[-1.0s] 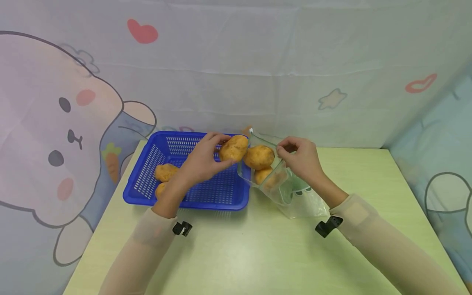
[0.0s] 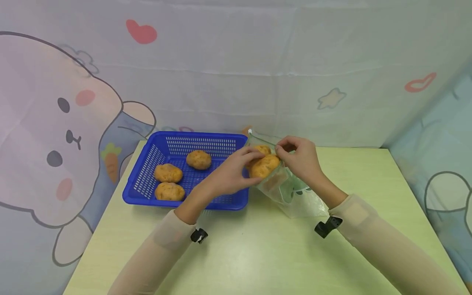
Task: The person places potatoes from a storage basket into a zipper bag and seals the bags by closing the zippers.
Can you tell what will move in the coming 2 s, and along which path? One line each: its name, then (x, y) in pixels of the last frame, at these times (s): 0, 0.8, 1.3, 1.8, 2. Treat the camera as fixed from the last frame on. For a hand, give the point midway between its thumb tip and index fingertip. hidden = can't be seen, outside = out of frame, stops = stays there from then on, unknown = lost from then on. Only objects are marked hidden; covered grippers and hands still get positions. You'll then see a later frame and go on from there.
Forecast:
clear zipper bag with green seal: (284, 182) (284, 181) (283, 178) (278, 163) (283, 155)
yellow potato: (264, 166) (266, 173) (269, 172) (283, 152) (285, 161)
yellow potato: (260, 152) (260, 152) (259, 153) (281, 134) (281, 147)
yellow potato: (271, 181) (271, 181) (270, 175) (269, 169) (275, 184)
left hand: (261, 166) (239, 158) (240, 161) (252, 130) (254, 122)
right hand: (272, 149) (273, 150) (279, 148) (302, 133) (310, 124)

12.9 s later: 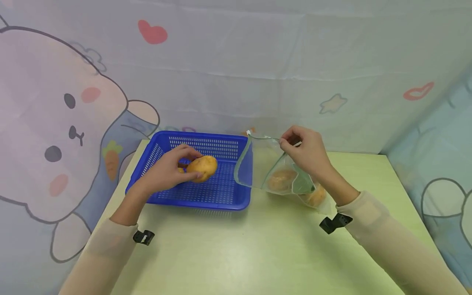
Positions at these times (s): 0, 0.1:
yellow potato: (201, 169) (212, 164)
left hand: (203, 167) (212, 163)

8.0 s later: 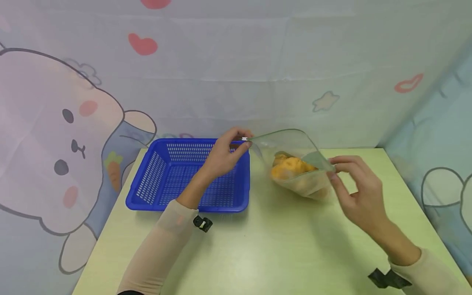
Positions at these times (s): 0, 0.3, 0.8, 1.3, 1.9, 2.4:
clear zipper bag with green seal: (296, 164) (308, 162) (312, 170) (311, 158) (310, 161) (303, 164)
left hand: (248, 141) (259, 128) (265, 130) (266, 128) (268, 129) (265, 134)
right hand: (323, 169) (365, 141) (374, 135) (374, 126) (287, 124) (275, 134)

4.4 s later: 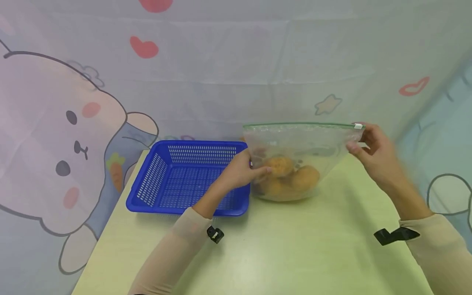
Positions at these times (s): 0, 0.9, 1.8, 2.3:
clear zipper bag with green seal: (295, 161) (297, 164) (310, 196) (308, 191)
left hand: (266, 158) (269, 162) (280, 177) (275, 167)
right hand: (337, 137) (319, 163) (326, 179) (324, 176)

